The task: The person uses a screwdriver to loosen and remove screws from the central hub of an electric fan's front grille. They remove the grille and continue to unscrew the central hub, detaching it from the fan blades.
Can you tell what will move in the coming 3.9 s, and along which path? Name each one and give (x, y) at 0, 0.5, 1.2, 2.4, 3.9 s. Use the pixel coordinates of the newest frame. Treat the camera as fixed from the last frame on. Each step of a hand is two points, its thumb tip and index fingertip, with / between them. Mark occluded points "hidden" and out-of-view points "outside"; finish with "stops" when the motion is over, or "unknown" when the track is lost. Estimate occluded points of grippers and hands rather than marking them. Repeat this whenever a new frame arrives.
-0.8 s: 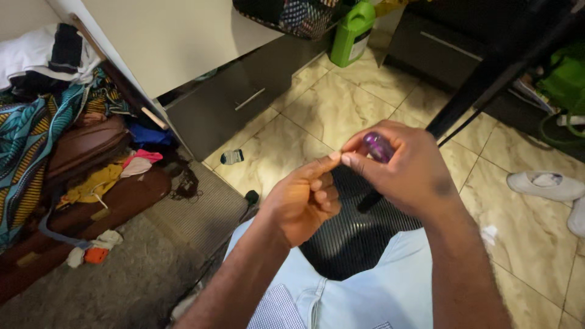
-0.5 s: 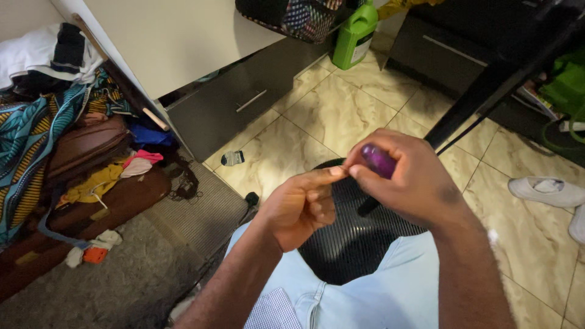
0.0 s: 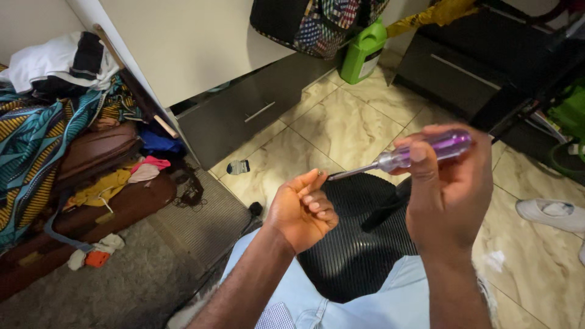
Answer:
right hand: (419, 144)/(430, 132) (404, 151)/(420, 138) (402, 158)/(418, 151) unknown

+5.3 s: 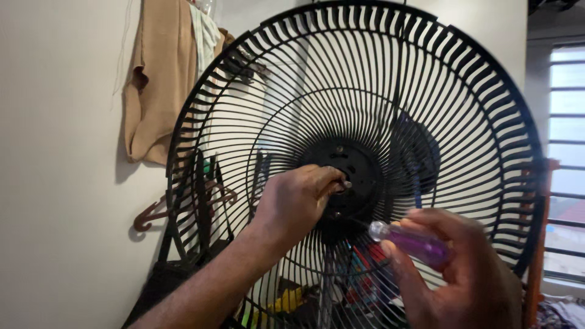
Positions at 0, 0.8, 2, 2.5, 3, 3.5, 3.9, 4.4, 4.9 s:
purple-handled screwdriver: (391, 235) (375, 220) (379, 217) (375, 215) (374, 216) (383, 219) (372, 215) (382, 216) (373, 221)
left hand: (339, 187)/(341, 175) (326, 187)/(338, 178) (341, 194)/(341, 183) (338, 192)/(340, 183) (345, 196)/(345, 186) (338, 192)/(344, 182) (348, 194)/(348, 183) (341, 193)/(348, 178) (342, 196)/(350, 183)
right hand: (393, 246)/(420, 219) (378, 224)/(402, 205) (397, 212)/(444, 227) (384, 220)/(423, 224) (370, 227)/(399, 186) (396, 231)/(442, 232) (355, 222)/(360, 185) (396, 232)/(439, 227) (395, 213)/(369, 184)

